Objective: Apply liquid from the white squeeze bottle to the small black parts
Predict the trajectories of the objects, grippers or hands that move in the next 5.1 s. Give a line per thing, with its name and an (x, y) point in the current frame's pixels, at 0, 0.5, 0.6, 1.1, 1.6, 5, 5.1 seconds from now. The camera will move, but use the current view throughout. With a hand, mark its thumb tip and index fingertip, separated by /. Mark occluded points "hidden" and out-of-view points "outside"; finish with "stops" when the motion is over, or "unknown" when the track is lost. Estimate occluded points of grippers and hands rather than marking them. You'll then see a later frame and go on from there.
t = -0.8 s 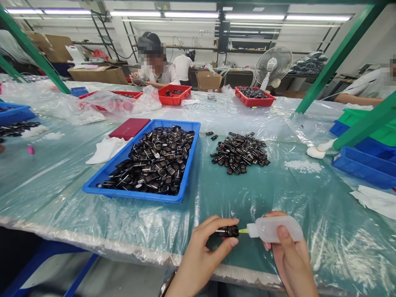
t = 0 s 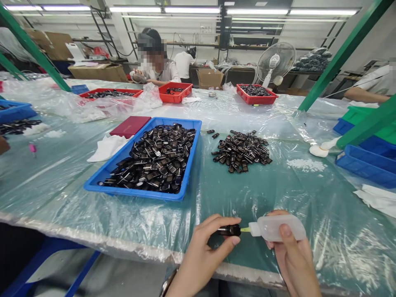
white squeeze bottle with yellow nozzle: (278, 228) (278, 228) (279, 228) (282, 227) (282, 228) (286, 181) (286, 181)
small glossy black part: (228, 230) (228, 230) (228, 228) (230, 222) (230, 223) (214, 213) (215, 213)
left hand: (237, 233)/(240, 222) (237, 234)/(241, 223) (237, 233)/(239, 218) (229, 222)/(238, 210) (231, 225)/(235, 208) (218, 218)/(217, 206) (219, 218)/(218, 206)
right hand: (283, 219)/(270, 218) (282, 218)/(270, 218) (281, 218)/(270, 217) (284, 220)/(275, 215) (283, 220)/(273, 217) (250, 203)/(241, 205) (252, 204)/(242, 203)

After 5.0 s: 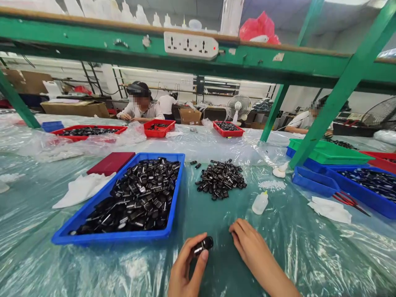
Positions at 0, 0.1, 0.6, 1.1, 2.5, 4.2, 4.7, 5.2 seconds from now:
white squeeze bottle with yellow nozzle: (260, 203) (260, 203) (260, 203) (260, 203) (265, 210) hidden (280, 268) (282, 272)
small glossy black part: (204, 245) (205, 244) (205, 246) (213, 253) hidden hidden hidden hidden
small glossy black part: hidden hidden hidden hidden hidden (223, 252) (234, 268) (236, 272)
left hand: (208, 248)/(207, 237) (209, 249)/(208, 237) (209, 248)/(209, 239) (215, 259)/(220, 247) (218, 198)/(215, 196) (223, 253)/(231, 240) (238, 273)/(243, 259) (240, 276)/(244, 264)
right hand: (237, 231)/(229, 234) (238, 231)/(230, 232) (250, 233)/(244, 237) (226, 253)/(226, 259) (261, 212)/(258, 205) unknown

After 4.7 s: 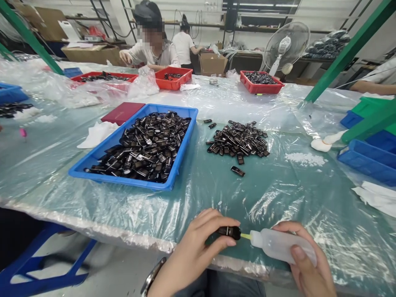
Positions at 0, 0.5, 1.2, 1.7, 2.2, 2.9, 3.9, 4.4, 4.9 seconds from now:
left hand: (232, 238)/(241, 227) (234, 241)/(241, 231) (235, 240)/(241, 231) (235, 240)/(242, 229) (234, 240)/(241, 226) (229, 229)/(238, 217) (229, 233)/(240, 224) stops

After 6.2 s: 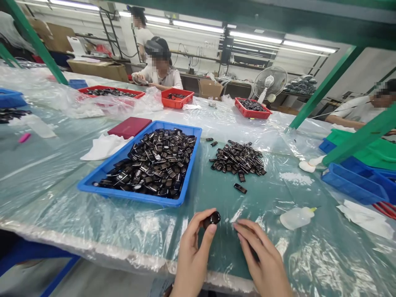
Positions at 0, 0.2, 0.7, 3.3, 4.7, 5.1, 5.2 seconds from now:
white squeeze bottle with yellow nozzle: (296, 218) (296, 218) (296, 218) (292, 217) hidden (286, 268) (288, 268)
small glossy black part: (212, 219) (212, 220) (226, 230) hidden hidden hidden hidden
small glossy black part: (240, 188) (240, 188) (240, 188) (217, 212) (224, 234) (232, 248) (234, 249)
left hand: (214, 221)/(215, 213) (214, 222)/(215, 213) (227, 233)/(234, 222) (225, 209)/(229, 220) (226, 230)/(236, 232) (239, 251)/(247, 242) (239, 255)/(250, 244)
right hand: (240, 241)/(228, 229) (230, 219)/(220, 219) (240, 228)/(236, 237) (283, 223)/(285, 212) unknown

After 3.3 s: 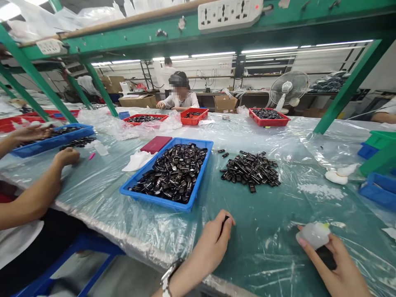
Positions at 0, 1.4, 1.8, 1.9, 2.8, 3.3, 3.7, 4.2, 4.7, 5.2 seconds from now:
white squeeze bottle with yellow nozzle: (314, 235) hidden (292, 283) (293, 282) (295, 284) (295, 284) (293, 282) (290, 275) stops
small glossy black part: (225, 220) (231, 237) (237, 248) (238, 249) (239, 252) (239, 252) (238, 249) (238, 242) stops
left hand: (229, 216)/(234, 228) (228, 235)/(240, 240) (240, 257)/(250, 251) (241, 261)/(252, 252) (241, 263)/(253, 255) (241, 262)/(254, 255) (241, 262)/(251, 247) (239, 254)/(249, 238) (236, 248)/(244, 234) (236, 251)/(243, 237)

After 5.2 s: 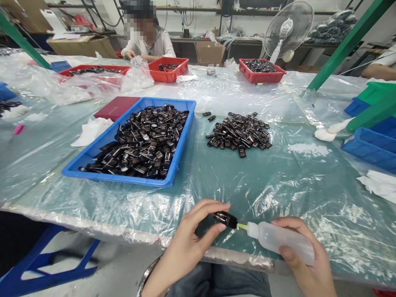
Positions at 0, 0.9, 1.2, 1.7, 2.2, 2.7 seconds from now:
white squeeze bottle with yellow nozzle: (282, 241) (281, 239) (280, 239) (280, 241) (304, 198) (303, 189)
small glossy black part: (225, 219) (225, 220) (225, 220) (225, 219) (199, 198) (200, 198)
left hand: (223, 223)/(231, 209) (223, 224)/(230, 211) (223, 223)/(231, 210) (223, 222)/(232, 210) (200, 201)/(204, 189) (200, 201)/(206, 191)
right hand: (280, 239)/(274, 229) (280, 236)/(275, 227) (280, 236)/(273, 228) (283, 245)/(275, 228) (294, 201)/(295, 189) (267, 207)/(268, 200)

